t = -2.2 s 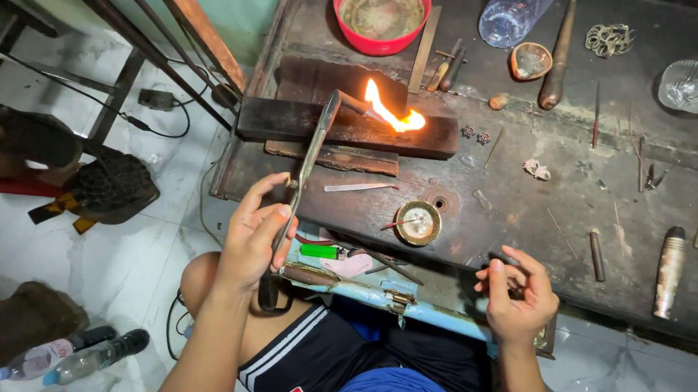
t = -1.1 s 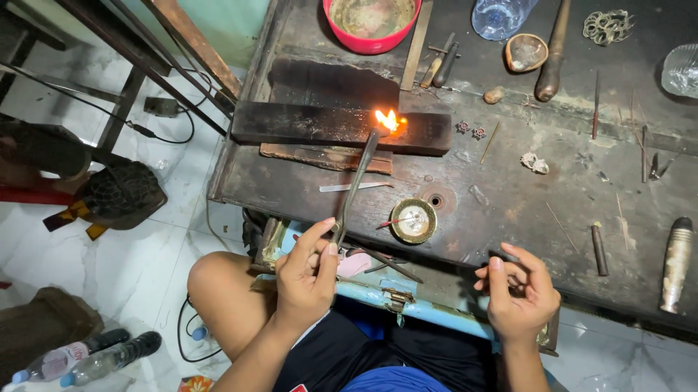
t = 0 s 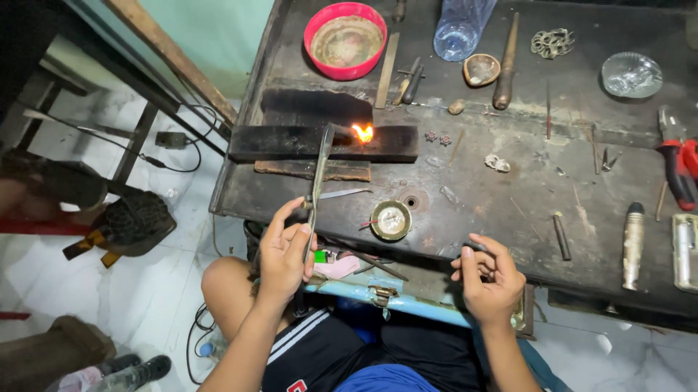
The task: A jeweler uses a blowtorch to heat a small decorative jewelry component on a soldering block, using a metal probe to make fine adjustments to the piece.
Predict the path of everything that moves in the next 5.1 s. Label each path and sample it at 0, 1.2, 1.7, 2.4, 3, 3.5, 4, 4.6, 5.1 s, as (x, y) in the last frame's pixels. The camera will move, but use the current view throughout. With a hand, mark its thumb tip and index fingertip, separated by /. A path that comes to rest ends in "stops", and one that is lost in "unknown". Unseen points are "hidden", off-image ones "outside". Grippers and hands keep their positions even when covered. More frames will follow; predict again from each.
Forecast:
metal blowtorch: (315, 196) (174, 118) (215, 150) hidden hidden hidden hidden hidden hidden
steel tweezers: (338, 194) (338, 194) (338, 194) (343, 195) (328, 138) (329, 146) (337, 147) (359, 137) (429, 126)
light blue workbench drawer: (387, 278) (387, 278) (388, 278) (386, 312) stops
small flower-shaped jewelry piece: (363, 134) (363, 134) (363, 134) (363, 134) (363, 134) (363, 134) (363, 137) (385, 132) (448, 132)
small flower-shaped jewelry piece: (445, 140) (445, 140) (445, 140) (445, 140) (445, 140) (446, 182) (446, 229) stops
left hand: (307, 226)/(303, 199) (172, 130)/(173, 145) (219, 159)/(225, 161) (327, 202)/(326, 199) (315, 141)/(319, 138) (314, 151)/(316, 147) (321, 149)/(329, 146) (350, 135)/(355, 137) (422, 124)/(424, 125)
right hand: (467, 249)/(471, 238) (455, 252)/(462, 242) (399, 315)/(406, 294) (393, 381)/(394, 370) (450, 187)/(460, 165) (447, 167)/(462, 162) (445, 239)/(453, 227) (440, 242)/(451, 220) (446, 240)/(455, 231)

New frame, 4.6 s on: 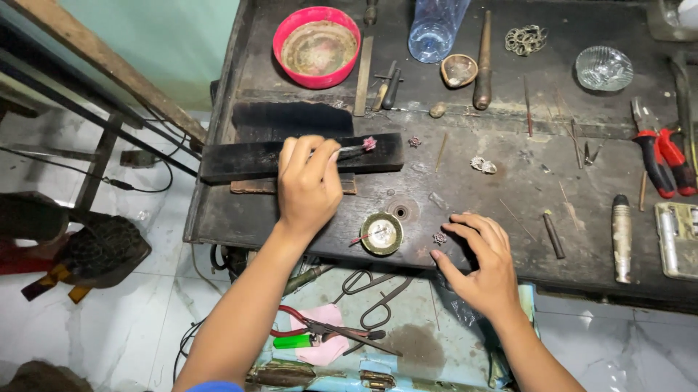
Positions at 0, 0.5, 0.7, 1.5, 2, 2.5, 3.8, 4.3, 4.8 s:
steel tweezers: (342, 150) (413, 132) (416, 141) (328, 205) (309, 204) stops
small flower-shaped jewelry piece: (370, 143) (432, 137) (432, 147) stops
small flower-shaped jewelry piece: (440, 237) (440, 242) (440, 243) (463, 242) (430, 270) (429, 279) (428, 281) (428, 287) (427, 291)
left hand: (332, 149)/(337, 150) (407, 131)/(408, 131) (407, 139)/(411, 143) (319, 209)/(322, 195) (419, 273)/(418, 258) (418, 283)/(416, 268) (414, 284)/(414, 267) (415, 291)/(416, 276) (419, 295)/(418, 282)
right hand: (435, 252)/(445, 228) (441, 249)/(449, 239) (439, 251)/(448, 235) (464, 252)/(470, 234) (435, 286)/(434, 258) (439, 292)/(441, 271) (439, 292)/(441, 281) (437, 302)/(445, 284) (432, 297)/(439, 289)

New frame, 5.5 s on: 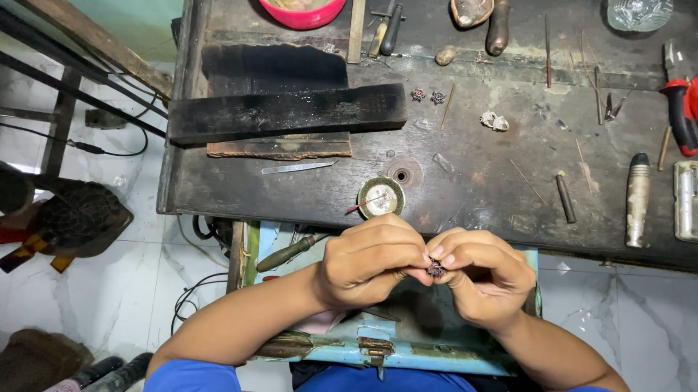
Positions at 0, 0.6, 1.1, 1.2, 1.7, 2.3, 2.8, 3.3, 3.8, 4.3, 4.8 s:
left hand: (430, 275)/(428, 260) (431, 275)/(425, 246) (427, 271)/(427, 256) (428, 272)/(428, 257) (433, 265)/(431, 264) (432, 263)/(428, 260) (430, 272)/(425, 261) (433, 275)/(429, 264) (436, 273)/(432, 270) (435, 268)/(431, 267) (435, 272)/(429, 261)
right hand: (438, 271)/(447, 264) (452, 264)/(467, 250) (444, 272)/(459, 258) (441, 272)/(451, 262) (436, 270)/(443, 262) (438, 265)/(446, 257) (437, 280)/(448, 256) (441, 273)/(451, 256) (438, 272)/(443, 265) (438, 270)/(442, 263) (438, 275)/(452, 263)

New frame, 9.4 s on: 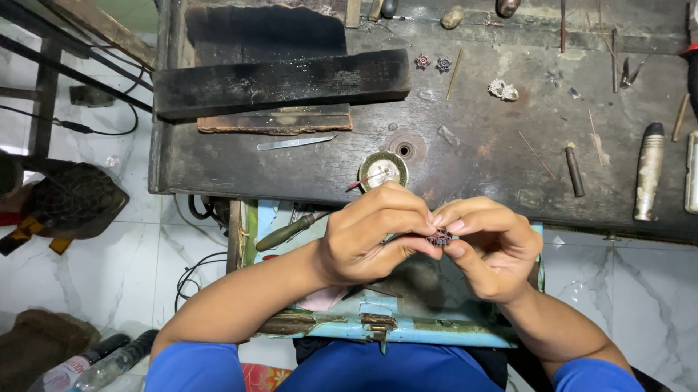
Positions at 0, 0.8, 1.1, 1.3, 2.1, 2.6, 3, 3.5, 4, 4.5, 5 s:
small flower-shaped jewelry piece: (440, 236) (443, 244) (444, 250) (443, 250) (443, 249) (440, 239) (440, 238) (441, 238) (441, 237) (442, 241) (441, 246)
left hand: (440, 244)/(433, 230) (443, 248)/(436, 242) (437, 249)/(435, 251) (433, 248)/(435, 252) (433, 245)/(434, 252) (437, 245)/(429, 229) (437, 246)/(427, 230) (438, 243)/(430, 231) (440, 246)/(433, 232) (440, 247)/(434, 238) (443, 248)/(437, 246)
right hand: (447, 245)/(456, 231) (442, 253)/(452, 239) (441, 254)/(451, 247) (440, 254)/(450, 247) (440, 250)/(449, 245) (451, 244)/(475, 223) (449, 245)/(471, 224) (451, 247)/(458, 231) (452, 245)/(457, 230) (452, 249)/(457, 236) (445, 254)/(451, 242)

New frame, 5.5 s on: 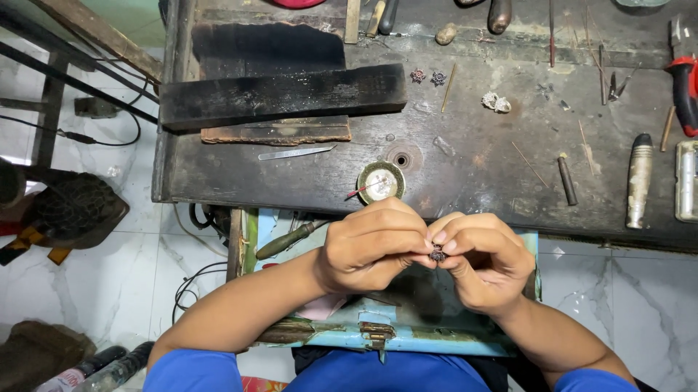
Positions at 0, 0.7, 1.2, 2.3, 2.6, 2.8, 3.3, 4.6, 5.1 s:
small flower-shaped jewelry piece: (437, 254) (414, 228) (410, 221) (439, 236) (440, 237) (444, 240) (439, 250) (437, 256) (439, 249)
left hand: (436, 252)/(431, 253) (437, 293)/(406, 277) (435, 287)/(405, 274) (436, 242)/(435, 227) (435, 237)/(437, 227) (439, 246)/(436, 231) (438, 252)/(435, 241) (434, 252)/(433, 253) (436, 251)/(433, 242)
right hand: (446, 260)/(447, 250) (417, 231)/(412, 215) (420, 225)/(416, 204) (453, 245)/(455, 227) (443, 246)/(450, 226) (452, 250)/(460, 236) (442, 257)/(449, 245) (439, 262)/(444, 253) (445, 256)/(454, 239)

